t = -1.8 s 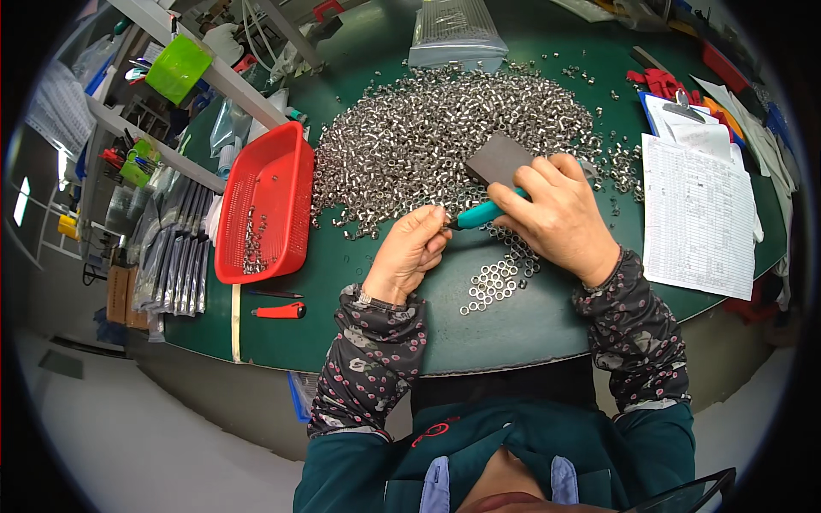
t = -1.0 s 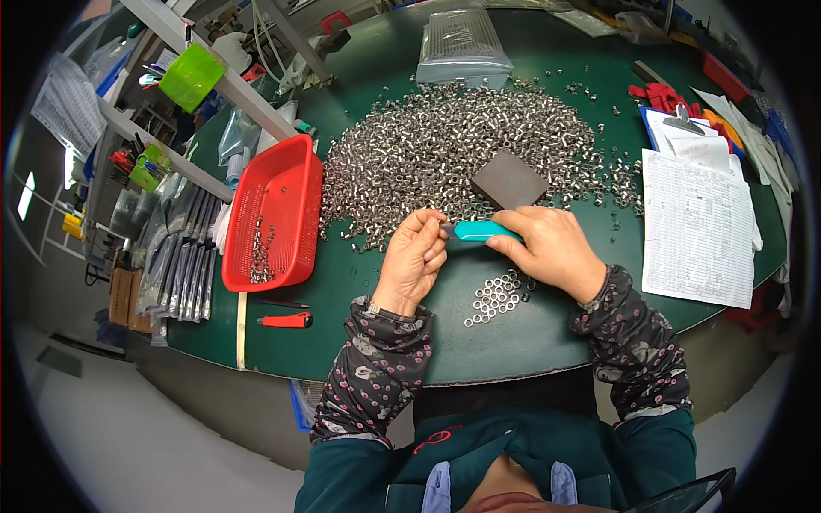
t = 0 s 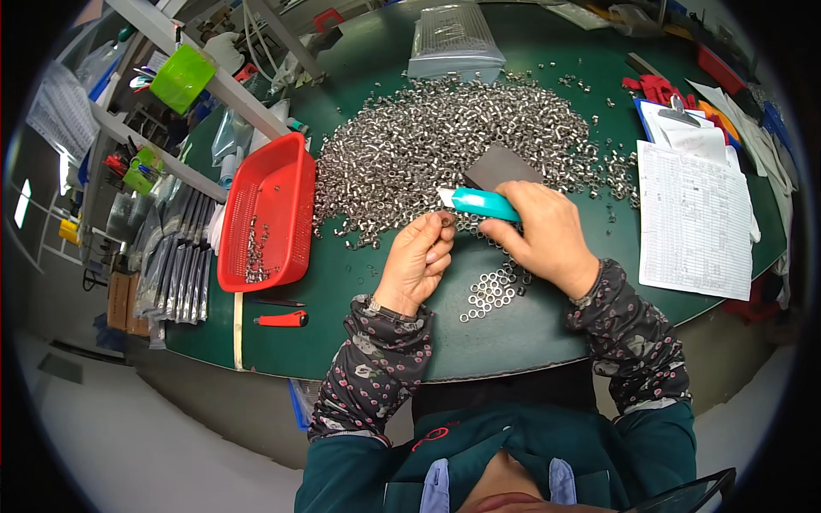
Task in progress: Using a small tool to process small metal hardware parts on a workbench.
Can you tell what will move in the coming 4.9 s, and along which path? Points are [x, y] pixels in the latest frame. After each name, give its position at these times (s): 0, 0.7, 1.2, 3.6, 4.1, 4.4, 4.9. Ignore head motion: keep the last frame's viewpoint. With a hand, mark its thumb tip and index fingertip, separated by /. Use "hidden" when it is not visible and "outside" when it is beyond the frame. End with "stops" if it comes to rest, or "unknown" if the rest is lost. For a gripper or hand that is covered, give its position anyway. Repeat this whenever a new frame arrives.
teal utility knife: [489, 205] [510, 178] [507, 184] [480, 221] [479, 221] [480, 223] [481, 228]
small metal ring: [446, 223] [495, 240] hidden hidden hidden hidden hidden
small metal ring: hidden hidden [494, 243] [431, 211] [430, 216] [434, 217] [447, 231]
left hand: [435, 217]/[451, 220] [490, 247]/[488, 240] [490, 249]/[487, 240] [417, 206]/[430, 207] [420, 205]/[431, 215] [423, 207]/[433, 223] [441, 223]/[441, 242]
right hand: [484, 229]/[502, 201] [521, 191]/[527, 176] [522, 198]/[523, 181] [488, 233]/[494, 216] [488, 235]/[494, 214] [490, 239]/[495, 216] [502, 235]/[503, 217]

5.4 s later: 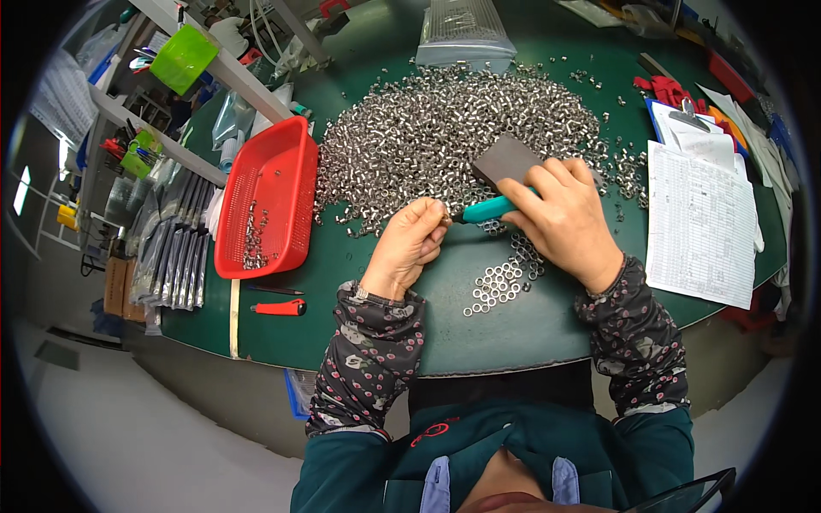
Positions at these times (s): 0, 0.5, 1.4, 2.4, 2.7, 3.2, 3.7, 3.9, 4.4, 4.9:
teal utility knife: [493, 208] [489, 216] [490, 208] [519, 170] [518, 173] [498, 198] [490, 214] stops
small metal ring: [448, 215] [442, 204] [442, 207] [490, 232] hidden hidden hidden hidden hidden hidden
small metal ring: hidden hidden hidden hidden [495, 229] [443, 197] [441, 203] [439, 206] [438, 206] [445, 212]
left hand: [439, 205]/[445, 222] [425, 201]/[435, 196] [428, 202]/[441, 201] [483, 237]/[480, 232] [487, 232]/[479, 228] [430, 199]/[438, 195] [425, 195]/[438, 195] [424, 196]/[437, 199] [424, 194]/[436, 204] [436, 202]/[442, 221]
right hand: [514, 216]/[513, 195] [497, 225]/[500, 213] [502, 221]/[507, 196] [535, 187]/[536, 166] [530, 187]/[535, 170] [507, 213]/[522, 199] [497, 227]/[509, 214] [496, 229]/[506, 213] [498, 229]/[507, 210] [510, 229]/[508, 201]

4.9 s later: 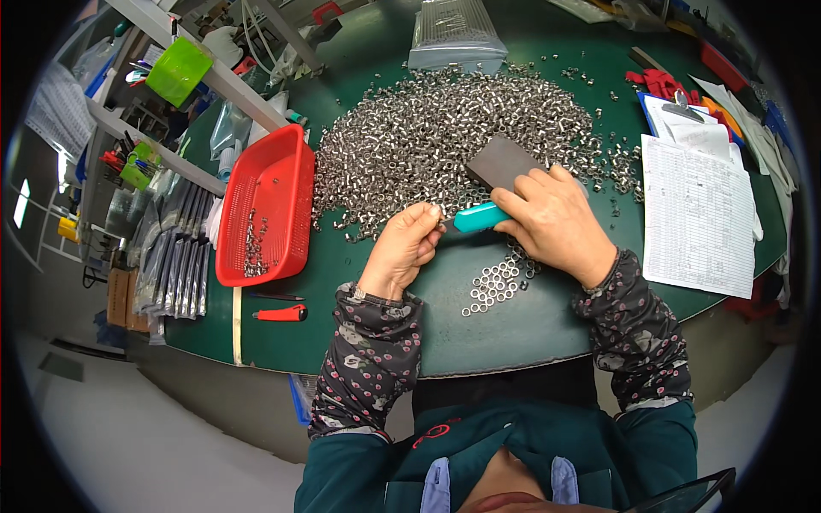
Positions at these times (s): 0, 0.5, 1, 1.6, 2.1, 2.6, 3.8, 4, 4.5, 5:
teal utility knife: [486, 215] [489, 219] [491, 204] [484, 215] [482, 213] [482, 213] [493, 201] [486, 217] [496, 190] [500, 188]
small metal ring: [441, 214] [454, 227] [439, 210] [433, 205] [432, 208] hidden [435, 208] [435, 210] [431, 208] [432, 204]
left hand: [432, 205]/[438, 223] [448, 223]/[448, 236] [428, 203]/[436, 209] [418, 201]/[429, 197] [420, 201]/[432, 200] unknown
right hand: [506, 228]/[502, 201] [513, 219]/[505, 200] [511, 219]/[508, 190] [491, 228]/[492, 214] [493, 227]/[497, 206] [494, 227]/[500, 204] [498, 216]/[514, 195] [493, 228]/[515, 216] [499, 206]/[519, 195] [503, 203]/[526, 193]

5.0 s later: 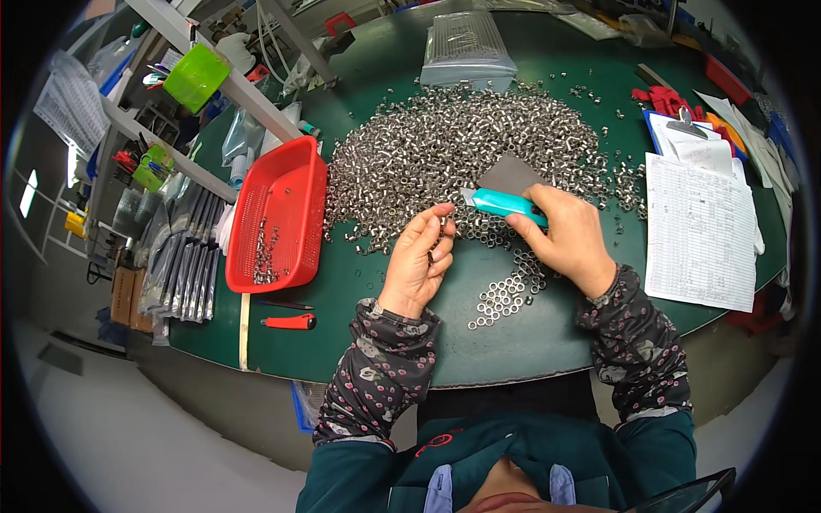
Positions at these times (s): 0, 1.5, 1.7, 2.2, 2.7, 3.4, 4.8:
teal utility knife: [508, 205] [493, 232] [493, 233] [504, 210] [500, 212] [506, 207] [511, 198]
small metal ring: [443, 219] [447, 224] [447, 225] [444, 222] [441, 219] [437, 220] [486, 243]
left hand: [431, 216]/[445, 208] [435, 220]/[439, 216] [436, 220]/[440, 217] [433, 219]/[441, 219] [429, 217]/[440, 218] [426, 218]/[440, 211] [481, 250]/[479, 240]
right hand: [511, 219]/[533, 210] [500, 242]/[523, 238] [499, 242]/[523, 238] [505, 228]/[532, 223] [505, 226]/[527, 220] [508, 220]/[530, 214] [515, 210]/[537, 209]

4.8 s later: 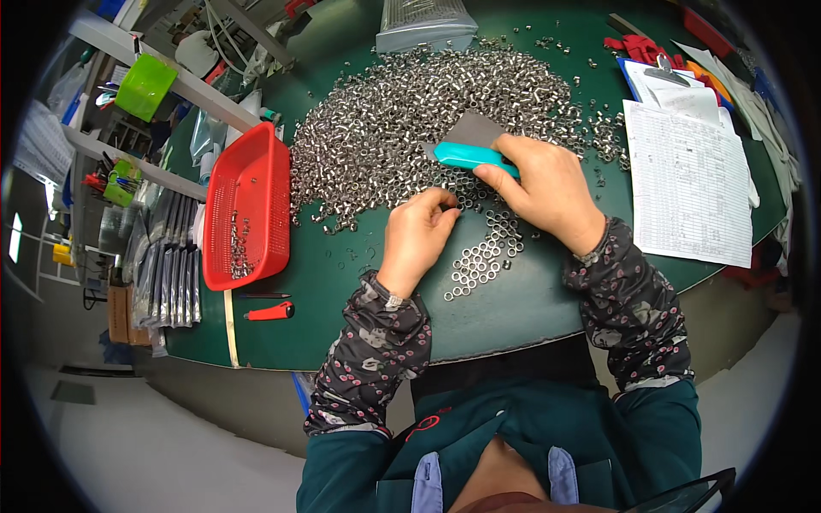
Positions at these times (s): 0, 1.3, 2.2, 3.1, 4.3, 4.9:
teal utility knife: [476, 158] hidden [461, 195] [457, 195] [459, 199] [459, 191]
small metal ring: hidden [404, 184] [410, 189] [408, 193] [417, 200] [418, 199]
left hand: [453, 216]/[450, 206] [389, 183]/[403, 177] [395, 186]/[406, 178] [391, 183]/[408, 187] [406, 187]/[415, 212] [411, 189]/[421, 207]

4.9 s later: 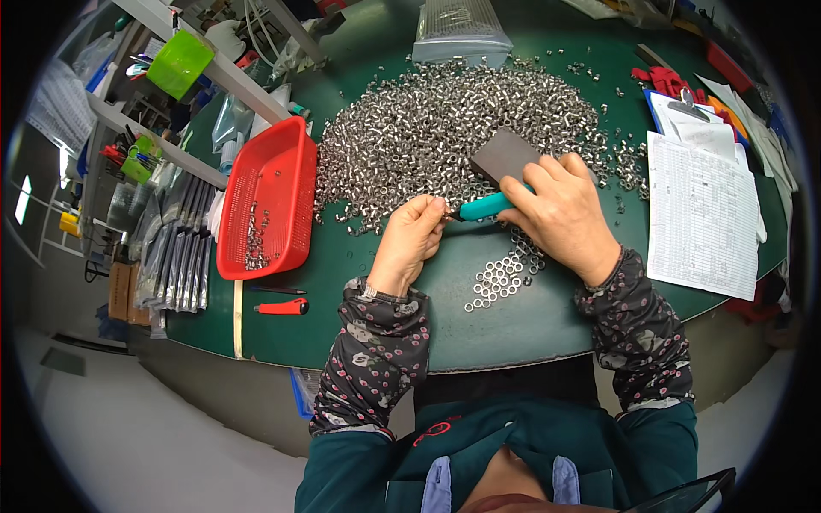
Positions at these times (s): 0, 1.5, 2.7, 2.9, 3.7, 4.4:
teal utility knife: [490, 205] [487, 209] [492, 207] [501, 190] [504, 175] [482, 217]
small metal ring: hidden hidden hidden hidden [479, 271] [422, 212]
left hand: [441, 198]/[448, 217] [426, 195]/[436, 195] [423, 190]/[437, 203] [427, 193]/[439, 204] [473, 280]/[472, 266] [408, 206]/[424, 208]
right hand: [510, 216]/[517, 195] [494, 222]/[515, 210] [498, 218]/[519, 203] [509, 205]/[530, 193] [511, 189]/[529, 175] [490, 230]/[511, 218]

